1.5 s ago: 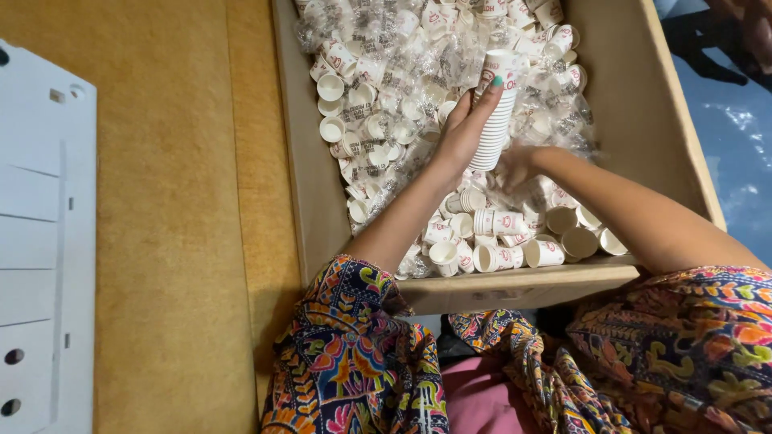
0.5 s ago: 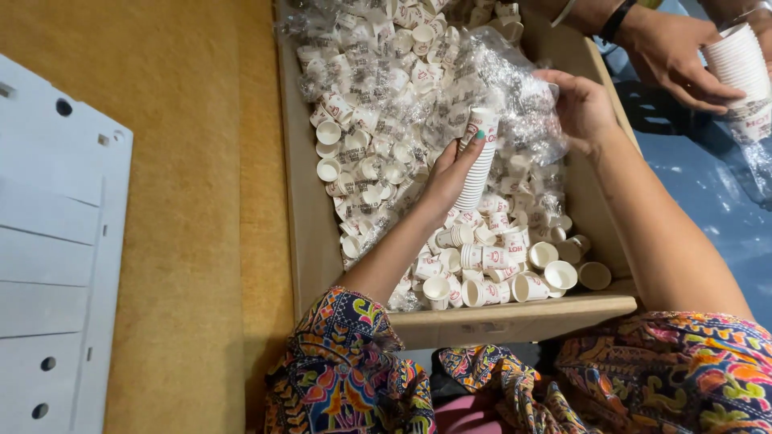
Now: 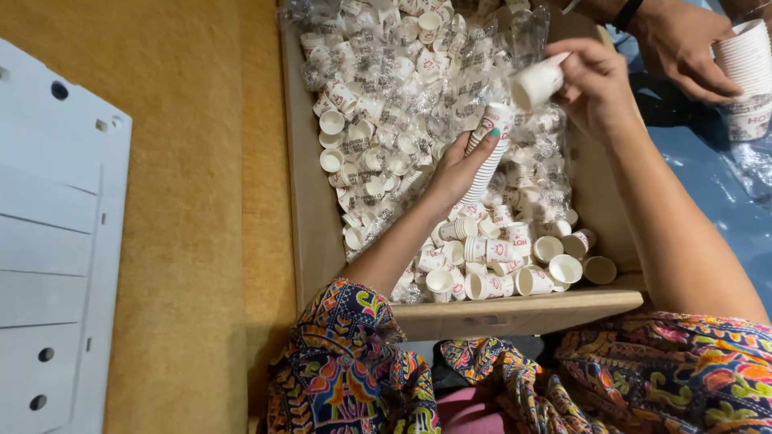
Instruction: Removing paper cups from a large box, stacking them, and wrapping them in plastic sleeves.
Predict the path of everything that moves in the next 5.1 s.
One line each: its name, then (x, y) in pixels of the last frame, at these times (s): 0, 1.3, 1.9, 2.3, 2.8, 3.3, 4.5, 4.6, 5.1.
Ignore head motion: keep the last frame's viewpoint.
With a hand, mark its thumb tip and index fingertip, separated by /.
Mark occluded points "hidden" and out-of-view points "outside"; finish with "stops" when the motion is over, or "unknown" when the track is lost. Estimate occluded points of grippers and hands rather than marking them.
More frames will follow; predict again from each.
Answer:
tall stack of paper cups: (486, 153) (482, 141) (498, 163) (489, 161) (487, 127) (490, 84) outside outside (770, 210)
short stack of paper cups: hidden hidden (526, 79) (517, 83) (492, 81) hidden hidden hidden hidden
left hand: (490, 135)/(495, 138) (486, 129)/(488, 121) (501, 151)/(502, 137) (494, 145)/(490, 131) (469, 126)/(473, 120) (463, 111)/(470, 95) (442, 108)/(441, 114) (444, 105)/(440, 114) (461, 135)/(446, 126)
right hand: (576, 56)/(561, 49) (467, 215)/(459, 202) (532, 71)/(552, 79) (517, 82)/(525, 52) (471, 163)/(515, 43) (469, 158)/(473, 95) (713, 221)/(758, 191) (710, 219)/(753, 189) (735, 234)/(761, 223)

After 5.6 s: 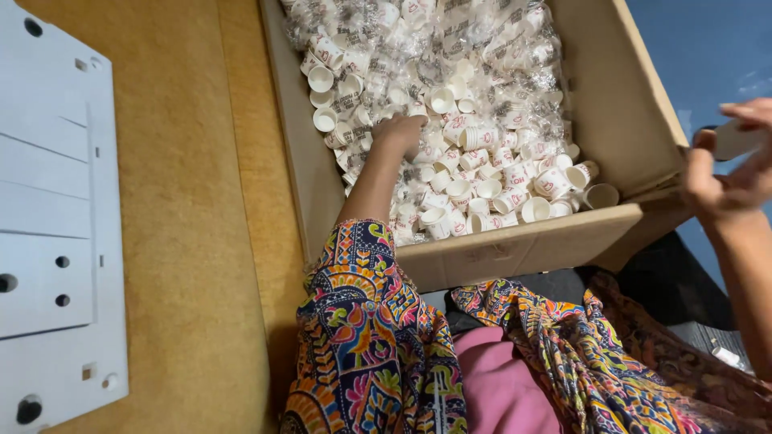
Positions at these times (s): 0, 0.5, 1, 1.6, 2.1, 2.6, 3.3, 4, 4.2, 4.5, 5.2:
clear printed plastic sleeve: hidden (473, 136) (494, 134) (494, 128) (556, 171) (693, 195) outside outside outside outside outside
left hand: (407, 153)/(425, 120) (424, 137)/(432, 133) (386, 88)/(379, 40) (457, 82)/(465, 54) (560, 118)/(577, 79) (692, 89)/(693, 95) outside outside outside outside (734, 89)/(752, 74)
right hand: (711, 144)/(729, 118) (502, 105)/(496, 93) (501, 140)/(491, 118) (528, 94)/(524, 66) (604, 98)/(616, 52) (764, 75)/(764, 84) outside outside outside outside outside

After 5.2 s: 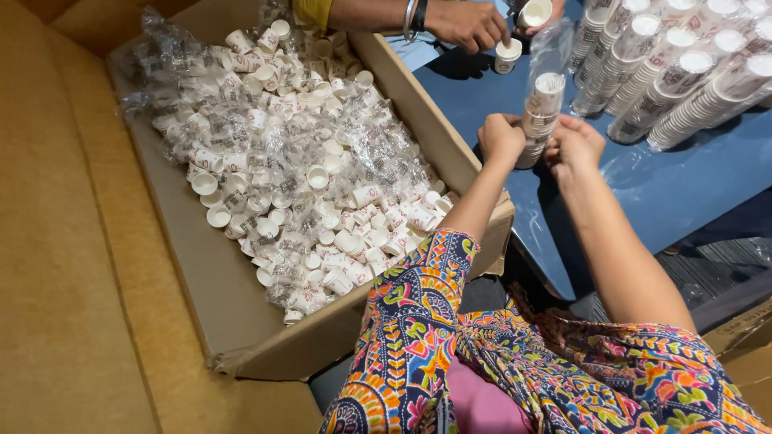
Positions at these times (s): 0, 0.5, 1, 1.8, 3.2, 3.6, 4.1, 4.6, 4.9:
tall stack of paper cups: (539, 121) (539, 121) (567, 106) (542, 67) (563, 113) (571, 127) (573, 131) (572, 114) (565, 109)
clear printed plastic sleeve: (544, 90) (553, 108) (570, 101) (542, 65) (563, 113) (571, 127) (573, 131) (573, 114) (566, 109)
left hand: (515, 125)/(522, 111) (517, 141)/(521, 142) (534, 119)/(541, 112) (528, 129)/(542, 113) (575, 142)/(571, 96) (568, 150)/(577, 105) (568, 156)/(586, 112) (585, 145)/(585, 98) (581, 137)/(578, 93)
right hand: (551, 128)/(556, 118) (546, 140)/(540, 146) (558, 123)/(553, 118) (586, 109)/(558, 104) (587, 126)/(595, 96) (573, 122)/(579, 80) (619, 97)/(617, 87) (612, 89)/(616, 77) (648, 74)/(645, 53)

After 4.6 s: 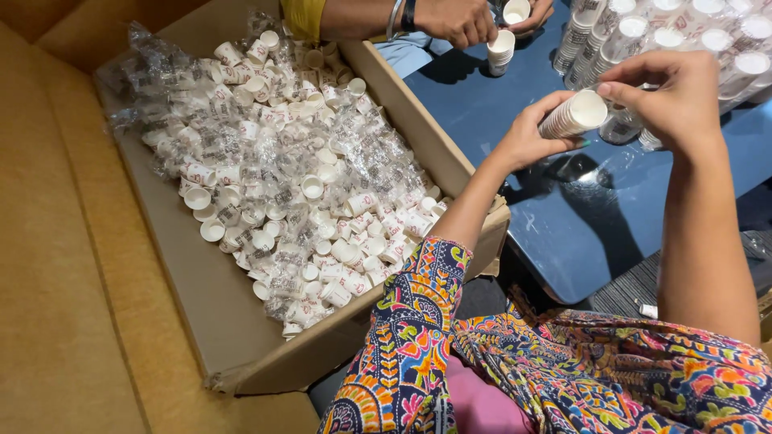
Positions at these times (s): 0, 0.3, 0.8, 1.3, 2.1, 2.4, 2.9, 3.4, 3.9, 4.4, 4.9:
tall stack of paper cups: (569, 117) (562, 112) (550, 100) (548, 102) (547, 120) (549, 120) (548, 120) (550, 111) (597, 92) (600, 105) (604, 99)
clear printed plastic sleeve: (569, 117) (562, 112) (550, 100) (549, 101) (547, 120) (548, 121) (549, 116) (550, 111) (597, 92) (600, 105) (604, 99)
left hand: (582, 146)/(581, 100) (578, 139)/(573, 96) (573, 116)/(556, 71) (567, 118)/(553, 69) (558, 100)/(550, 92) (560, 105)/(555, 96) (570, 120)/(556, 99) (498, 68)/(504, 72) (509, 101)/(522, 104) (540, 118)/(546, 123) (546, 111)/(552, 122)
right hand: (608, 91)/(610, 80) (643, 76)/(639, 55) (585, 96)/(603, 75) (578, 100)/(579, 91) (590, 54)/(592, 54) (563, 87)/(578, 78) (560, 99)/(572, 93) (633, 108)/(629, 80) (623, 106)/(678, 64) (548, 131)/(559, 124) (556, 125)/(585, 105)

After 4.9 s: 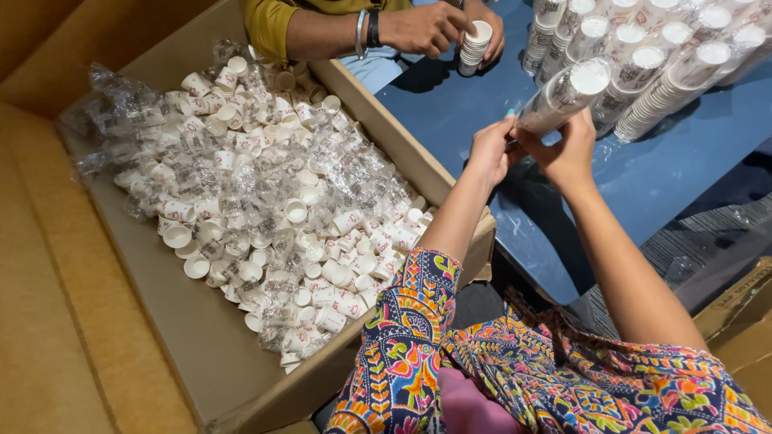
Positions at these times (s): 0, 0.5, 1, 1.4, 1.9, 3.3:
tall stack of paper cups: (560, 100) (582, 109) (594, 96) (585, 99) hidden hidden
clear printed plastic sleeve: (560, 100) (582, 109) (594, 96) (585, 99) hidden hidden
left hand: (509, 115)/(517, 125) (503, 126)/(489, 128) (513, 124)/(499, 127) (482, 110)/(476, 106) (304, 231)/(303, 232) (305, 214)/(281, 195)
right hand: (517, 130)/(541, 108) (539, 139)/(578, 137) (556, 127)/(595, 127) (502, 125)/(521, 132) (367, 163)/(361, 154) (282, 207)/(290, 204)

